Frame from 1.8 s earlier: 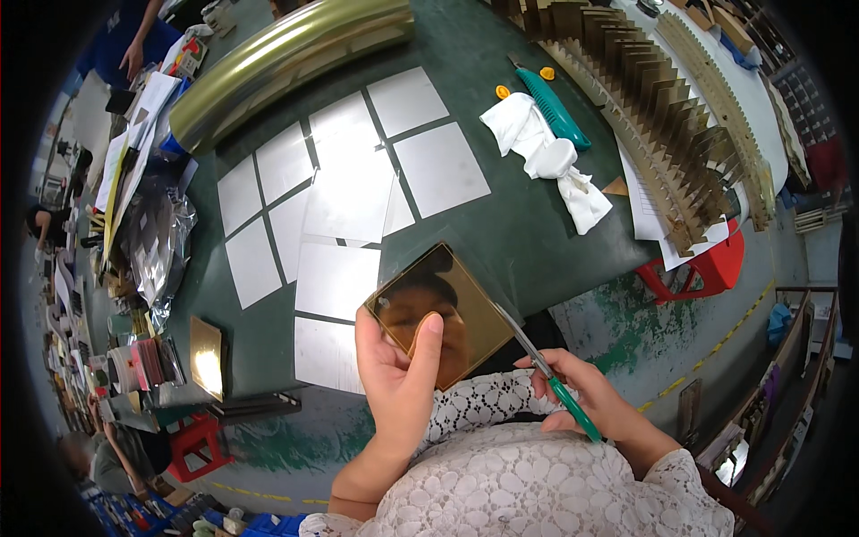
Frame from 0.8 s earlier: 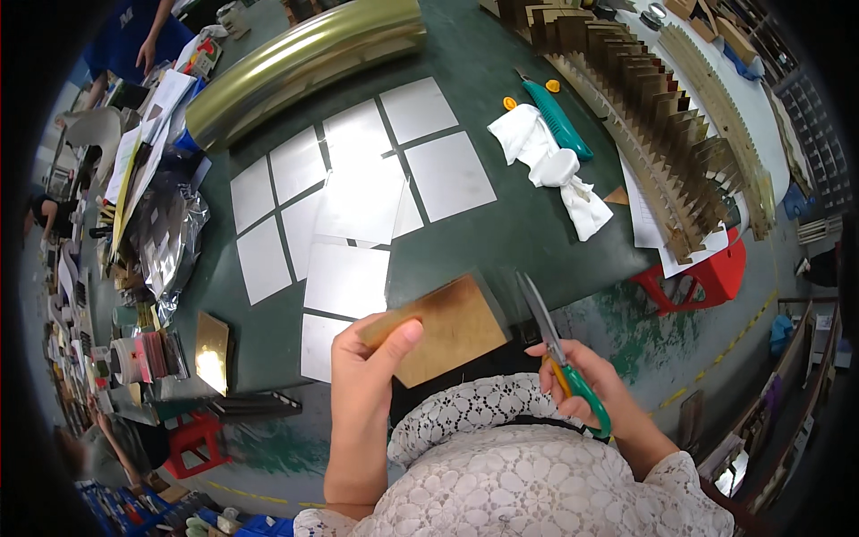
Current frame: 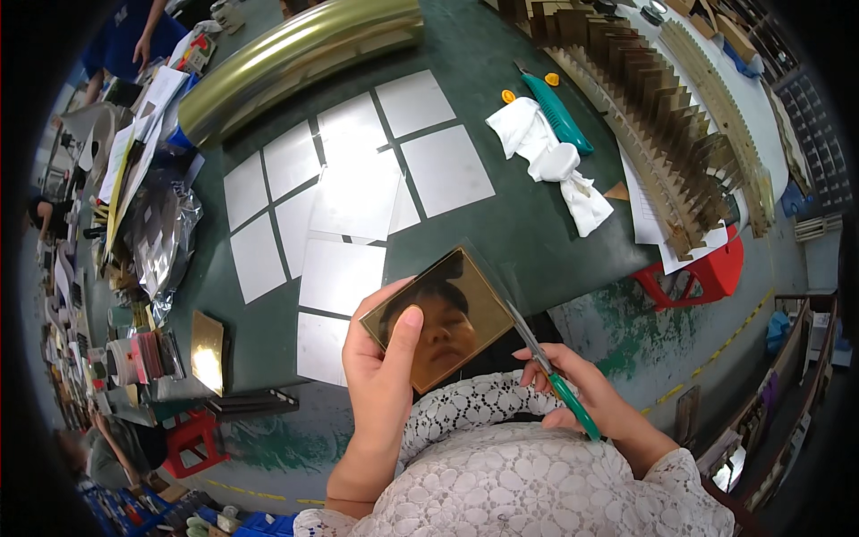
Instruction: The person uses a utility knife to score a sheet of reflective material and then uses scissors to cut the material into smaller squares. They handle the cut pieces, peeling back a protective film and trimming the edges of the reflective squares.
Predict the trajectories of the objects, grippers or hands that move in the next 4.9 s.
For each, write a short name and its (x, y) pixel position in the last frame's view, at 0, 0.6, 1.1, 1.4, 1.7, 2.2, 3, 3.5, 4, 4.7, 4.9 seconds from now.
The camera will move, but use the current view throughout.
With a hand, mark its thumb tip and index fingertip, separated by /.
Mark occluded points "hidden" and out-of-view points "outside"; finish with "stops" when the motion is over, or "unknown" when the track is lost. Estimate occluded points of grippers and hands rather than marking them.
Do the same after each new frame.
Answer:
green and yellow scissors: (545, 364) (545, 362) (544, 361) (543, 354) (542, 332) (538, 348) (543, 364) stops
gold reflective square: (438, 320) (443, 322) (443, 322) (455, 328) (434, 339) (420, 347) (428, 309) (433, 309) (435, 310) stops
left hand: (411, 311)/(408, 285) (417, 313)/(413, 287) (417, 314)/(414, 288) (438, 321)/(433, 293) (415, 333)/(410, 314) (404, 359)/(395, 322) (396, 285)/(383, 286) (404, 288)/(389, 286) (408, 288)/(392, 284) unknown
right hand: (533, 432)/(523, 355) (532, 432)/(524, 355) (531, 430)/(525, 355) (538, 412)/(524, 355) (543, 359)/(525, 347) (548, 396)/(521, 351) (533, 429)/(524, 357) (532, 430)/(522, 358) (532, 431)/(522, 359) (531, 429)/(523, 360) (533, 422)/(527, 360)

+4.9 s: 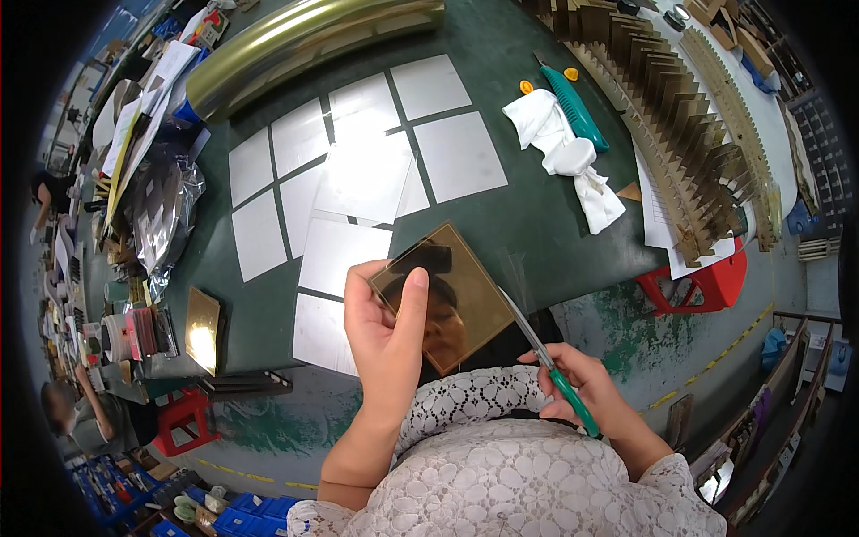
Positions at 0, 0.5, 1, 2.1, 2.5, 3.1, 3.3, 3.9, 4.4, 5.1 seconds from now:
green and yellow scissors: (545, 358) (555, 343) (535, 353) (446, 382) (422, 379) (413, 379) (404, 378) (356, 373) (350, 371) (436, 345)
gold reflective square: (443, 298) (221, 305) (198, 333) stops
gold reflective square: (321, 332) (321, 332) (321, 332) (306, 377) (295, 379) (293, 378) (289, 378) (280, 381) (277, 389) (295, 391)
strip of silver-backed reflective squares: (353, 220) (353, 220) (353, 220) (347, 265) (344, 268) (350, 267) (346, 267) (340, 268) (341, 269) (319, 285)
left hand: (418, 274)/(402, 268) (193, 325)/(190, 322) (233, 361)/(243, 359) (320, 384)/(322, 362) (312, 386)/(316, 364) (311, 385)/(315, 362) (307, 385)/(313, 363) (297, 387)/(304, 366) (297, 394)/(302, 373) (322, 398)/(316, 382)
right hand: (529, 421)/(527, 357) (560, 381)/(541, 340) (543, 403)/(523, 350) (459, 432)/(438, 381) (437, 431)/(414, 381) (426, 427)/(409, 387) (418, 426)/(404, 389) (355, 408)/(364, 380) (345, 396)/(371, 393) (439, 386)/(418, 333)

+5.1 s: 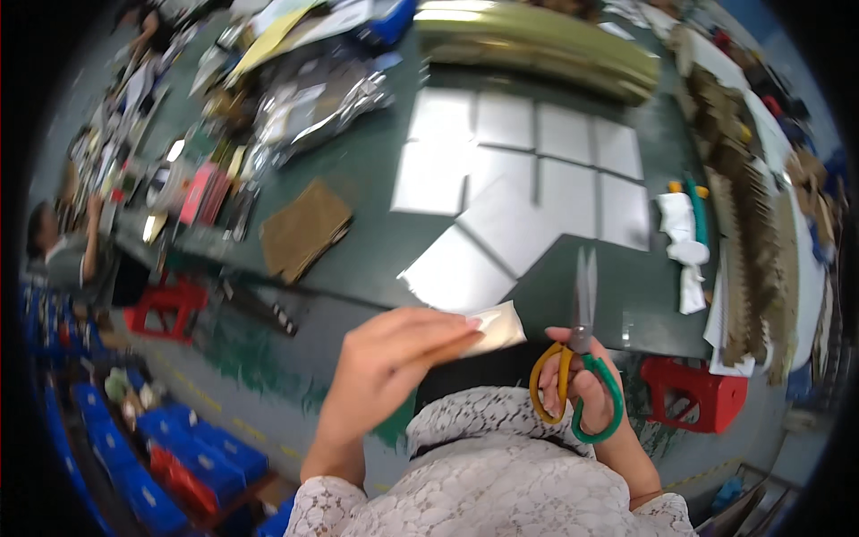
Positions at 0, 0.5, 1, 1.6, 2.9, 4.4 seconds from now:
green and yellow scissors: (581, 342) (703, 344) (694, 378) (649, 395) (646, 398) (653, 399)
gold reflective square: (486, 330) (628, 352) (604, 291) (606, 308) (605, 315) (590, 320)
left hand: (453, 353)/(462, 334) (569, 315)/(579, 272) (601, 300)/(594, 262) (603, 319)/(597, 280) (602, 326)/(601, 300) (569, 320)/(572, 295)
right hand: (581, 374)/(556, 330) (649, 368)/(678, 316) (649, 429)/(648, 358) (599, 453)/(620, 386) (602, 449)/(614, 391) (610, 446)/(625, 389)

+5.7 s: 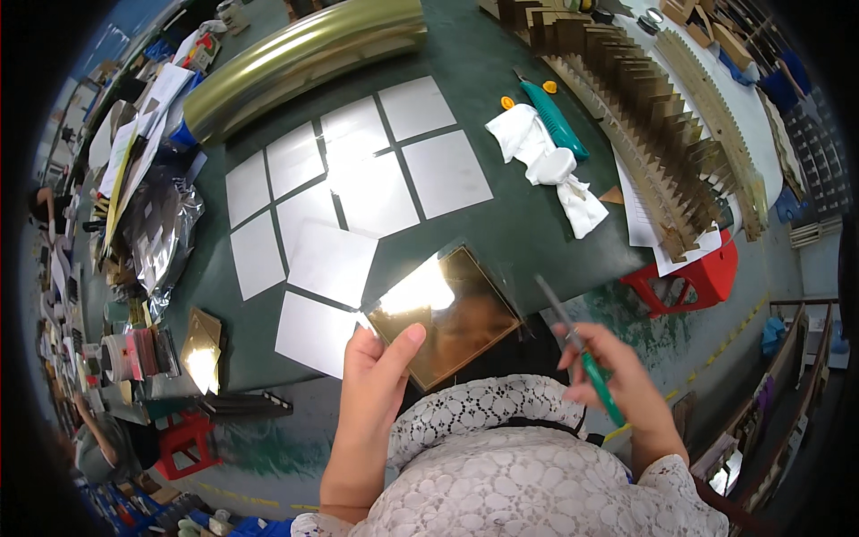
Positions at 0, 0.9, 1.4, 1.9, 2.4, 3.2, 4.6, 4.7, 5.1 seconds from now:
green and yellow scissors: (578, 345) (568, 220) stops
gold reflective square: (443, 317) (473, 325) (472, 329) (449, 298) (447, 290) (497, 292) (438, 316) (437, 320) (414, 299)
left hand: (414, 331)/(413, 300) (449, 342)/(445, 309) (451, 343)/(449, 313) (431, 314)/(429, 300) (444, 320)/(430, 292) (451, 342)/(452, 315) (411, 345)/(405, 306) (419, 343)/(411, 297) (394, 322)/(391, 302)
right hand: (557, 396)/(565, 333) (527, 268)/(530, 254) (518, 271)/(524, 259) (474, 352)/(474, 347) (476, 340)/(473, 330) (366, 384)/(337, 330) (480, 295)/(470, 234) (487, 300)/(476, 245) (564, 261)/(584, 230)

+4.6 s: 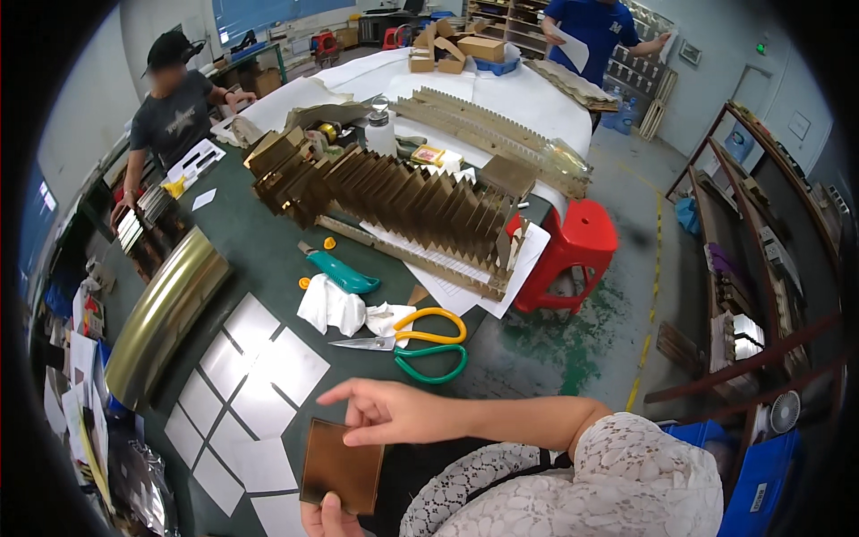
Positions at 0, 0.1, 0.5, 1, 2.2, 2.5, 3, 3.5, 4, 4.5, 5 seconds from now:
green and yellow scissors: (391, 345) (391, 345) (391, 345) (394, 340) (448, 442) (441, 443) (443, 441) (443, 441) (433, 436) (441, 436) (442, 451)
gold reflective square: (342, 466) (339, 470) (326, 462) (332, 470) (338, 456) (338, 459) (343, 456) (347, 456) (391, 472) (333, 480) (323, 452)
left hand: (332, 494)/(321, 470) (331, 490)/(316, 463) (319, 485)/(316, 471) (344, 495)/(325, 476) (331, 477)/(328, 460) (333, 477)/(329, 463) (338, 475)/(335, 460) (344, 475)/(340, 460) (387, 488)/(381, 474) (303, 475)/(310, 462) (331, 474)/(308, 450)
right hand: (350, 440)/(323, 403) (355, 442)/(330, 409) (412, 370)/(407, 339) (421, 355)/(407, 321) (460, 472)/(433, 441) (455, 474)/(430, 444) (457, 470)/(433, 442) (458, 472)/(435, 441) (445, 455)/(431, 444) (458, 461)/(432, 439) (471, 493)/(433, 450)

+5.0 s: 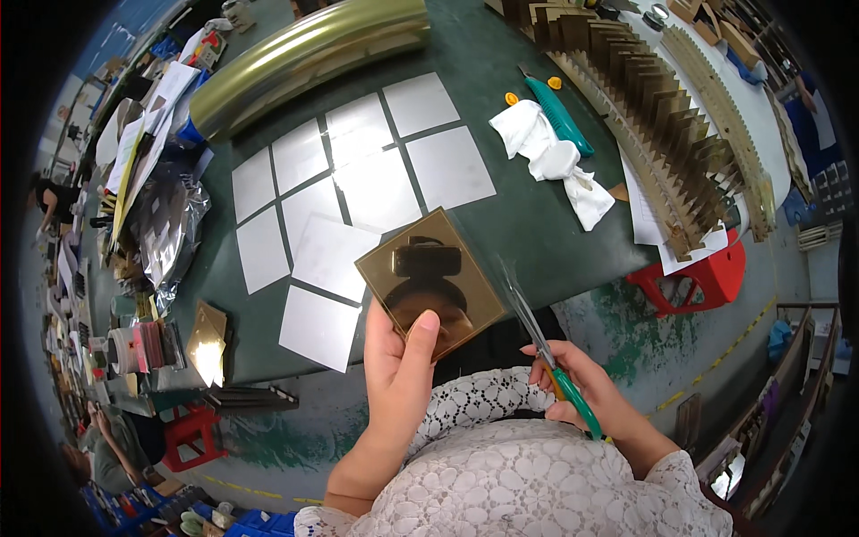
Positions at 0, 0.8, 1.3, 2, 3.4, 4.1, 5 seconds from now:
green and yellow scissors: (549, 361) (552, 367) (552, 363) (550, 362) (550, 332) (553, 360) (549, 363)
gold reflective square: (432, 283) (446, 286) (438, 287) (448, 290) (462, 349) (427, 310) hidden
left hand: (428, 315)/(412, 270) (446, 328)/(428, 273) (438, 324)/(428, 273) (447, 324)/(436, 277) (455, 370)/(441, 336) (388, 303)/(404, 285) unknown
right hand: (536, 421)/(530, 351) (539, 430)/(533, 354) (541, 428)/(534, 351) (535, 429)/(532, 352) (548, 361)/(534, 340) (542, 422)/(535, 352) (540, 428)/(533, 352)

